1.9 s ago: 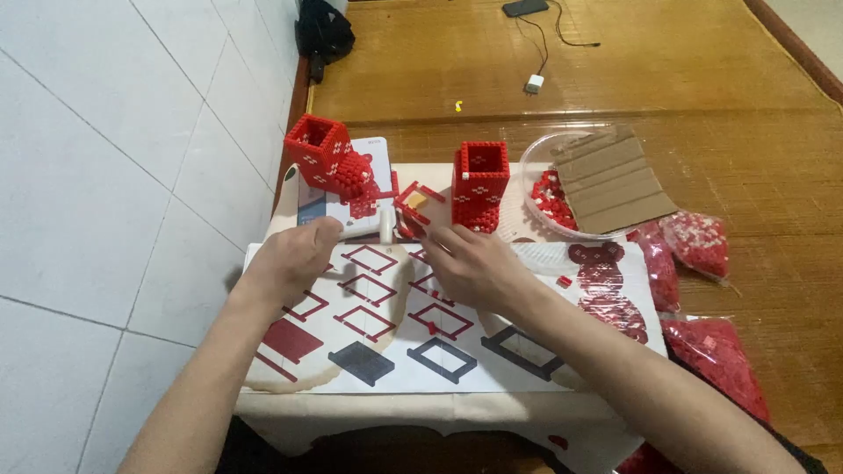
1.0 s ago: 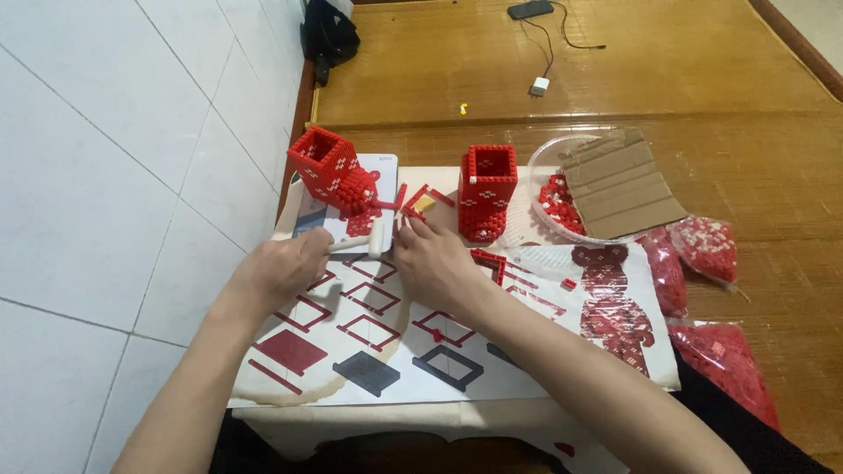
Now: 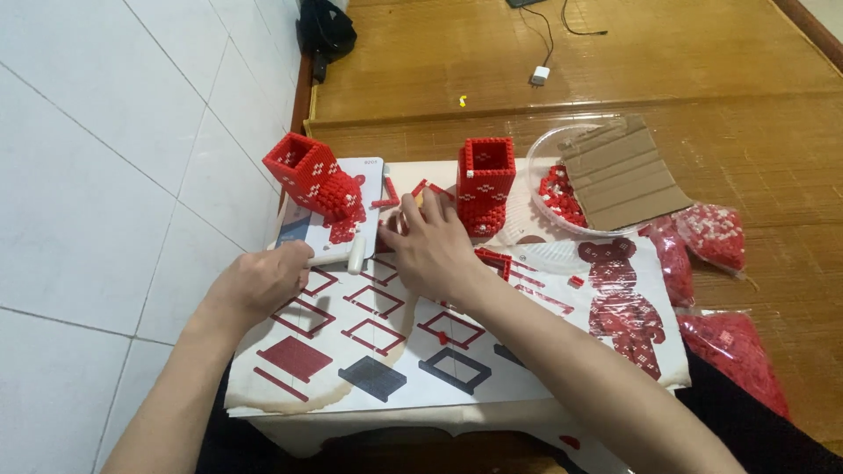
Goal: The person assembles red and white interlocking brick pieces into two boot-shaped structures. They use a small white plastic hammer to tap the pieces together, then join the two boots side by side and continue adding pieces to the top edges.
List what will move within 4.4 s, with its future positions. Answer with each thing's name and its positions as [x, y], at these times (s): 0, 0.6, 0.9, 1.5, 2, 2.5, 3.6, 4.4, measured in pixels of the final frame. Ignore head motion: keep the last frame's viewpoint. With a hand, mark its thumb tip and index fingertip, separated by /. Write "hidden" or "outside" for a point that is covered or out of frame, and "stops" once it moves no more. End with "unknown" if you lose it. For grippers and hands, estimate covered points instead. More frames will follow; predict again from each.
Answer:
small white plastic hammer: [335, 257] [334, 256] [339, 259] [350, 259] [376, 254] [360, 269] [370, 263] [369, 286]
left hand: [309, 269]/[297, 268] [305, 269]/[299, 265] [306, 270]/[304, 266] [308, 276]/[313, 268] [360, 278]/[355, 262] [356, 283]/[344, 273] [391, 306]/[364, 292] [386, 311]/[364, 299]
right hand: [404, 251]/[387, 230] [379, 244]/[380, 234] [384, 249]/[387, 246] [409, 229]/[390, 218] [576, 207]/[581, 205] [556, 215]/[555, 194] [533, 330]/[519, 304] [501, 211]/[498, 163]

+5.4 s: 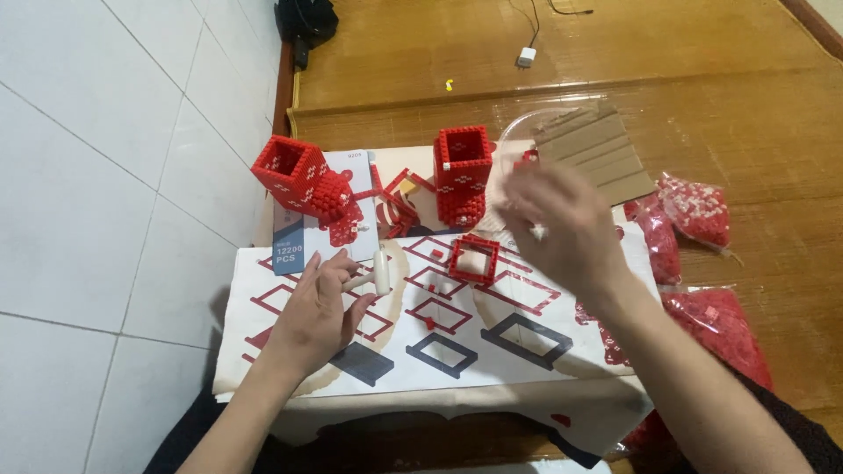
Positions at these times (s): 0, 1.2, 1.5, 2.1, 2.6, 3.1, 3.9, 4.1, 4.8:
small white plastic hammer: [361, 279] [362, 279] [409, 273] [433, 269] [421, 234] [424, 251] [406, 253] [369, 210] [372, 226]
square red brick frame: [473, 259] [483, 261] [486, 271] [486, 275] [480, 273] [465, 259] stops
left hand: [372, 297]/[354, 287] [368, 292]/[351, 285] [401, 298]/[391, 290] [412, 287]/[415, 286] [405, 251]/[420, 232] [402, 267]/[410, 258] [368, 258]/[376, 249] [338, 230]/[336, 219] [359, 236]/[357, 232]
right hand: [501, 209]/[497, 191] [490, 288]/[458, 283] [482, 299]/[475, 263] [488, 302]/[486, 239] [479, 302]/[471, 243] [469, 286]/[460, 225] [571, 257]/[559, 251] [558, 283]/[544, 271] [457, 243]/[452, 226]

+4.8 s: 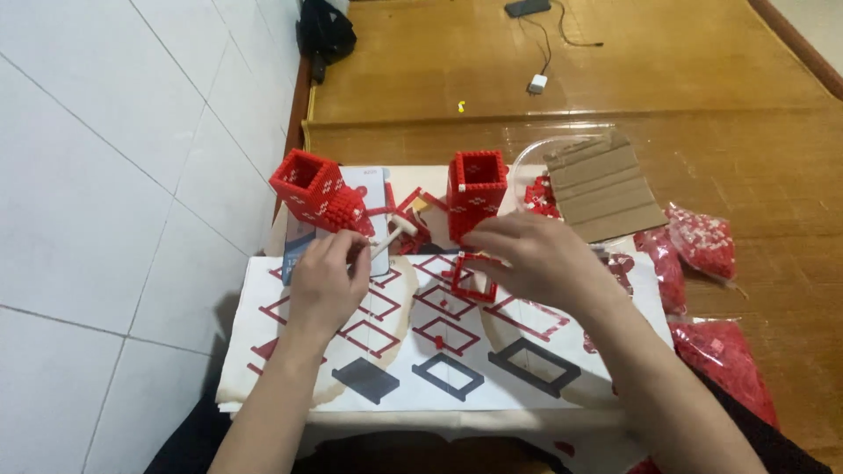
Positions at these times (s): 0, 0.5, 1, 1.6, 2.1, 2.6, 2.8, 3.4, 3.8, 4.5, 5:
small white plastic hammer: [383, 242] [392, 259] [420, 298] [427, 280] stops
red and white brick boot: [317, 195] [317, 195] [317, 195] [317, 195] [314, 181] [468, 280] [468, 281] [467, 280] [472, 281] [486, 280] [488, 289]
square red brick frame: [474, 278] [479, 277] [505, 259] [492, 243] [513, 223] [474, 229] [477, 229] [467, 225] [471, 224] [485, 216] [488, 223]
left hand: [369, 252]/[367, 247] [390, 273]/[386, 251] [411, 305]/[413, 275] [350, 189]/[278, 118] [325, 188]/[259, 124] [469, 293]/[466, 195] [467, 285]/[471, 218] [458, 299]/[463, 217] [454, 298]/[458, 216] [441, 370]/[459, 210] [483, 345]/[461, 229]
right hand: [468, 264]/[463, 247] [476, 303]/[457, 259] [507, 300]/[503, 205] [485, 279]/[510, 201] [523, 247]/[538, 205] [471, 255]/[486, 192] [478, 260]/[485, 200] [475, 282]/[490, 214] [476, 275]/[489, 211] [501, 261]/[510, 211] [504, 279]/[515, 217]

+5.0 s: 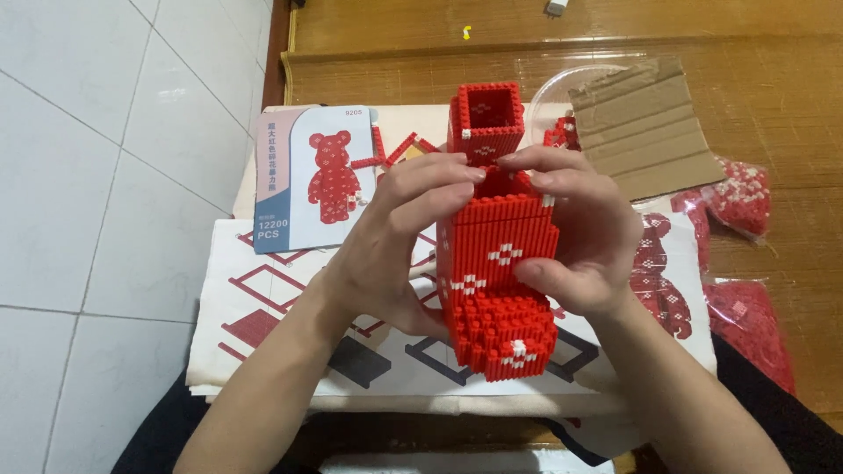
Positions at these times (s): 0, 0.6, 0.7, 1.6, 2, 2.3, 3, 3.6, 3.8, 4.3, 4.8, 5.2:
red and white brick boot: [499, 276] [498, 286] [493, 286] [491, 294] [498, 276] [468, 277] [297, 141] [301, 150] [299, 141] stops
square red brick frame: [501, 188] [496, 196] [490, 193] [494, 206] [512, 190] [467, 204] [263, 108] [268, 113] [265, 111] [343, 217] [452, 230] [403, 225]
left hand: [490, 339]/[465, 201] [488, 347]/[452, 205] [480, 345]/[442, 201] [472, 348]/[444, 213] [416, 388]/[470, 178] [444, 273]/[435, 199] [291, 129]/[242, 104] [287, 130]/[250, 107] [288, 134]/[246, 102] [291, 225]/[399, 192] [433, 284]/[467, 232] [414, 192]/[438, 189]
right hand: [522, 266]/[541, 184] [604, 405]/[542, 196] [578, 421]/[546, 191] [499, 347]/[546, 215] [506, 340]/[581, 199] [481, 330]/[540, 249] [444, 293]/[453, 271] [470, 238]/[485, 224] [469, 239]/[483, 224] [462, 260]/[490, 196] [475, 258]/[474, 232] [428, 266]/[448, 223]

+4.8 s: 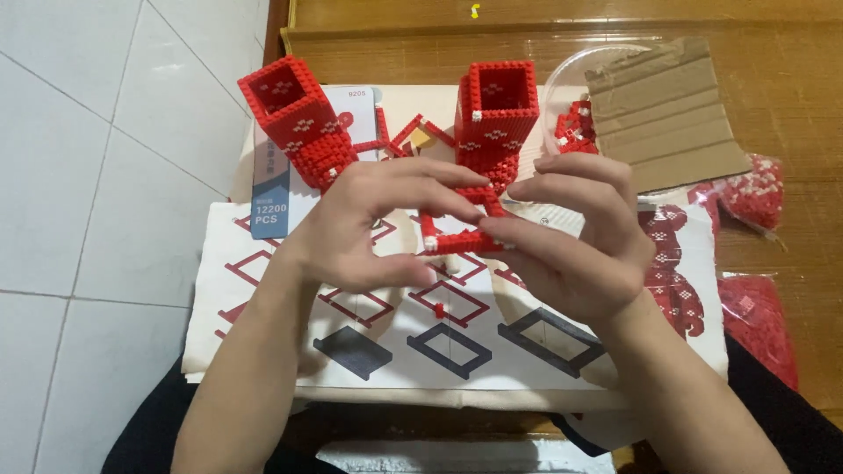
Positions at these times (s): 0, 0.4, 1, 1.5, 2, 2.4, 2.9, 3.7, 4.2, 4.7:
red and white brick boot: [299, 125] [299, 125] [299, 125] [307, 130] [382, 236] [418, 255] [421, 247] stops
red and white brick boot: [495, 122] [495, 122] [495, 122] [494, 130] [534, 217] [524, 229] [528, 231] [534, 231] [525, 233] [515, 245]
square red brick frame: [461, 220] [408, 213] [418, 216] [277, 85] [357, 153] [411, 176] [415, 173] [417, 174] [416, 171] [411, 168]
left hand: [440, 278]/[477, 222] [421, 178]/[447, 175] [429, 244]/[420, 240] [296, 95]/[283, 71] [387, 227]/[393, 152] [435, 243]/[420, 176] [443, 234]/[416, 181] [443, 232]/[423, 137] [442, 219]/[428, 154] [440, 218]/[417, 148]
right hand: [485, 251]/[486, 223] [434, 257]/[457, 213] [450, 236]/[456, 219] [500, 137]/[515, 43] [544, 183]/[538, 80] [542, 207]/[530, 96] [551, 206]/[537, 94] [550, 200]/[554, 86] [542, 186]/[518, 112] [539, 198]/[476, 168]

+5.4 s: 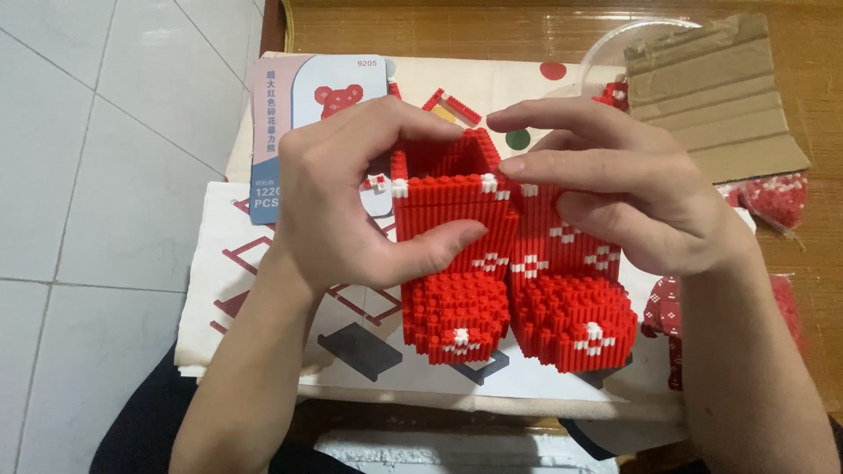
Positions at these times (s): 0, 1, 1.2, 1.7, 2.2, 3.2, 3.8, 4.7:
red and white brick boot: [452, 250] [449, 251] [449, 249] [324, 112] [128, 56] [494, 249] [490, 253] [342, 153]
red and white brick boot: [572, 257] [576, 240] [575, 239] [580, 116] [550, 95] [536, 87] stops
square red brick frame: [448, 165] [444, 161] [443, 159] hidden hidden [499, 172] [515, 190] [569, 118]
left hand: [475, 227]/[454, 138] [468, 225]/[451, 138] [468, 224]/[451, 138] [310, 76]/[248, 10] outside/[39, 41] [519, 227]/[494, 133] [522, 244]/[504, 147] [336, 95]/[326, 39]
right hand: [576, 190]/[514, 171] [622, 299]/[629, 98] [616, 286]/[603, 124] [595, 102]/[641, 56] [559, 88]/[598, 93] [533, 224]/[537, 142] [519, 238]/[522, 193] [582, 135]/[587, 93]

